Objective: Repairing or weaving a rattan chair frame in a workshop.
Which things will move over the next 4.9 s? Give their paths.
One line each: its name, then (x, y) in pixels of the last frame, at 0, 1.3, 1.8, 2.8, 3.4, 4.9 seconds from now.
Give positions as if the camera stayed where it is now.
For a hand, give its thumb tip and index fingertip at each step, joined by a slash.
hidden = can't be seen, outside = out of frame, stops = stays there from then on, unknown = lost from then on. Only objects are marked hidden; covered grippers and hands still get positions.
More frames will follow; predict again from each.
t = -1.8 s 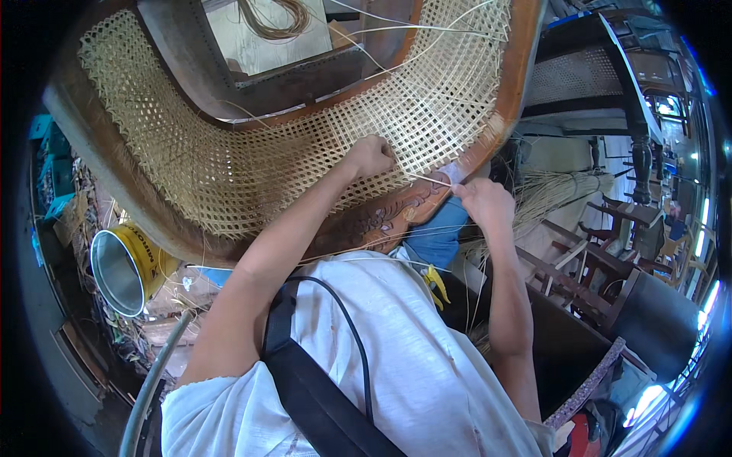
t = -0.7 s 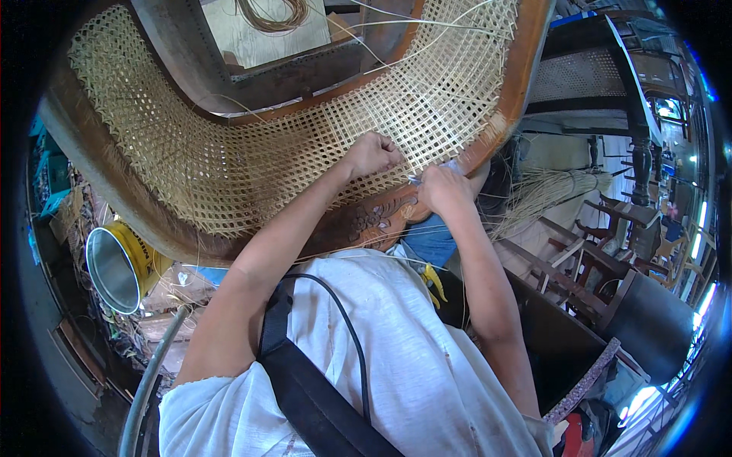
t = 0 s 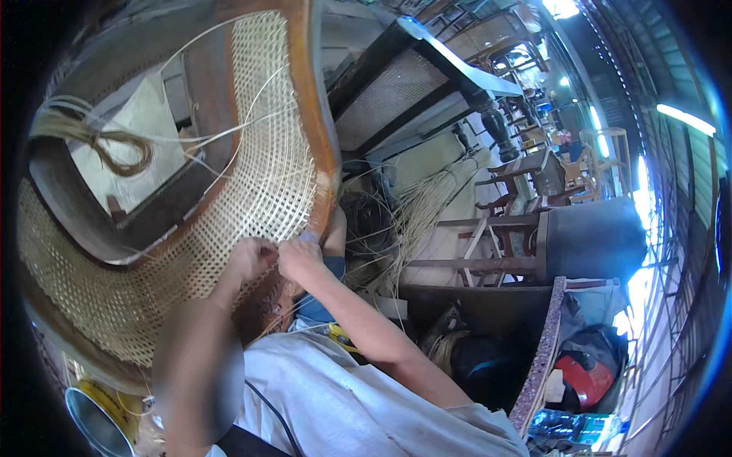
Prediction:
yellow-handled snips: (340, 335) hidden (364, 313) (332, 275) (270, 241) (312, 333)
metal weaving pick: hidden (261, 234) (280, 243) (283, 245) (260, 241) (270, 245)
left hand: (269, 257)/(270, 254) (274, 251)/(276, 242) (286, 259)/(283, 249) (289, 260)/(284, 257) (271, 249)/(274, 253) (284, 255)/(283, 254)
right hand: (284, 254)/(286, 253) (343, 342)/(316, 314) (355, 317)/(341, 310) (315, 270)/(314, 269) (281, 254)/(283, 243) (320, 340)/(313, 329)

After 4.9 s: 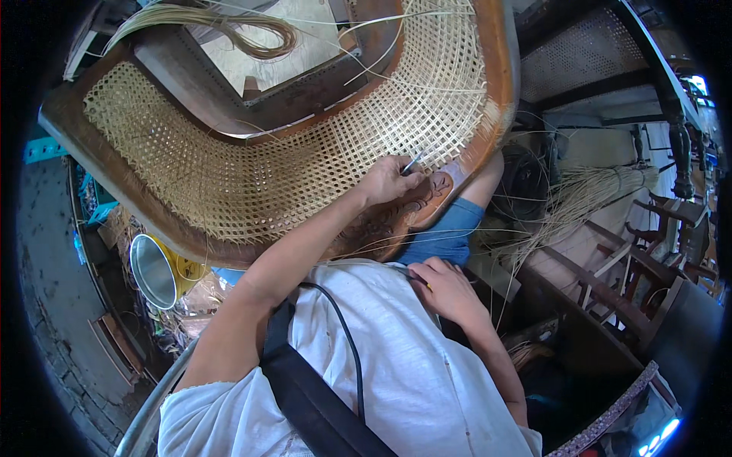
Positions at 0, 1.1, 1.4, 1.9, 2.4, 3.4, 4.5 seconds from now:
yellow-handled snips: (412, 274) (368, 184) (296, 166) (285, 165) (418, 268) stops
metal weaving pick: (411, 165) (317, 111) (274, 127) (273, 127) (268, 117) (263, 112) (308, 97)
long rattan strand: (256, 127) (256, 127) hidden hidden hidden (227, 137) (253, 122)
left hand: (422, 181)/(422, 179) (319, 125)/(317, 124) (272, 139)/(268, 137) (275, 142)/(269, 142) (274, 125)/(266, 131) (268, 121)/(265, 125) (314, 118)/(311, 108)
right hand: (415, 286)/(415, 271) (353, 164)/(350, 169) (285, 156)/(283, 161) (269, 152)/(266, 158) (413, 280)/(404, 264) (283, 138)/(286, 138) (299, 105)/(296, 111)

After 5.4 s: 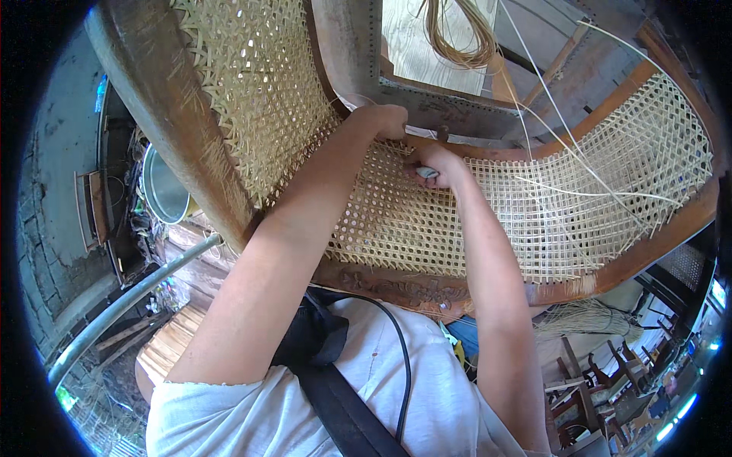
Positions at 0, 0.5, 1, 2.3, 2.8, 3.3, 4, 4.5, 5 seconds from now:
metal weaving pick: (427, 173) (422, 179) (418, 184) (482, 239) (427, 197) (421, 183) (435, 208) (460, 231) (427, 174)
long rattan strand: (364, 98) (364, 96) (359, 95) (446, 182) (411, 148) (409, 144) (407, 159) (406, 155) (391, 140)
left hand: (396, 137)/(395, 133) (400, 140)/(400, 138) (398, 135)/(398, 134) (435, 162)/(434, 157) (410, 147)/(404, 140) (408, 142)/(406, 137) (399, 150)/(403, 145) (405, 131)/(408, 123) (378, 119)/(378, 114)
right hand: (405, 159)/(406, 168) (407, 155)/(406, 167) (404, 160)/(404, 174) (460, 200)/(462, 220) (416, 179)/(414, 187) (409, 163)/(407, 170) (420, 188)/(422, 198) (449, 177)/(450, 182) (425, 184)/(432, 178)

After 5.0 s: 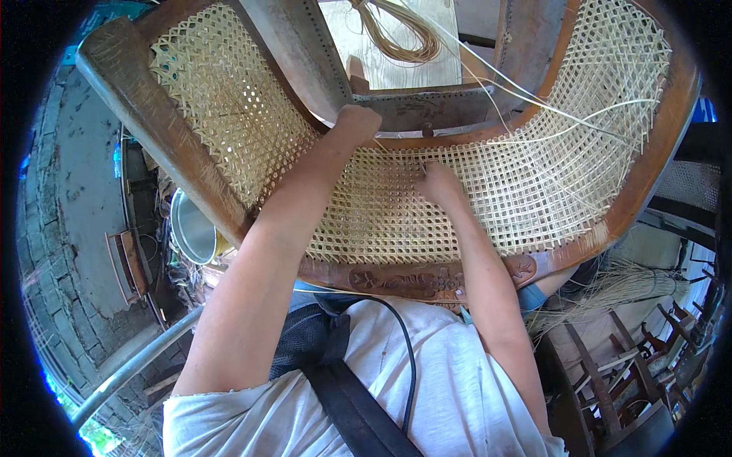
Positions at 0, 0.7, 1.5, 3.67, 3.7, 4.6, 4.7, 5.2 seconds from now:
metal weaving pick: (423, 171) (428, 175) (416, 170) (425, 176) (426, 178) (432, 170) (423, 160) (499, 214)
long rattan strand: (383, 149) (415, 163) (412, 156) (419, 161) (417, 163) (373, 139) (361, 119) (372, 142)
left hand: (366, 133)/(365, 129) (407, 152)/(401, 152) (406, 159)/(408, 156) (416, 165)/(414, 161) (414, 163)/(411, 160) (352, 128)/(356, 121) (333, 86)/(334, 82) (354, 125)/(352, 118)
right hand: (423, 181)/(430, 175) (435, 184)/(435, 177) (412, 167)/(421, 162) (431, 187)/(436, 178) (432, 189)/(437, 179) (423, 184)/(420, 182) (414, 172)/(417, 168) (493, 228)/(497, 231)

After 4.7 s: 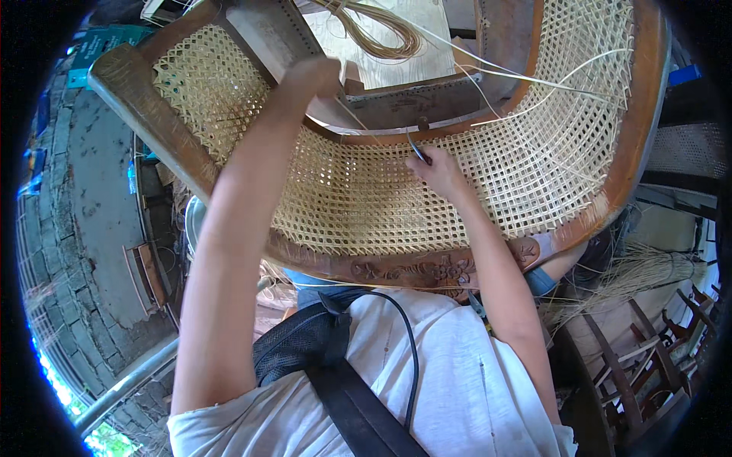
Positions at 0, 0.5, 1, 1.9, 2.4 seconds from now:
metal weaving pick: (417, 152) (497, 199) (540, 232) (419, 180) (432, 180)
long rattan strand: (355, 119) (369, 141) (353, 167) (500, 119) (419, 165)
left hand: (324, 90)/(325, 87) (350, 126)/(348, 120) (386, 133)/(383, 121) (482, 120)/(487, 124) (418, 154)/(418, 151)
right hand: (409, 164)/(412, 161) (492, 212)/(497, 216) (533, 237)/(536, 236) (419, 190)/(431, 164) (440, 185)/(445, 186)

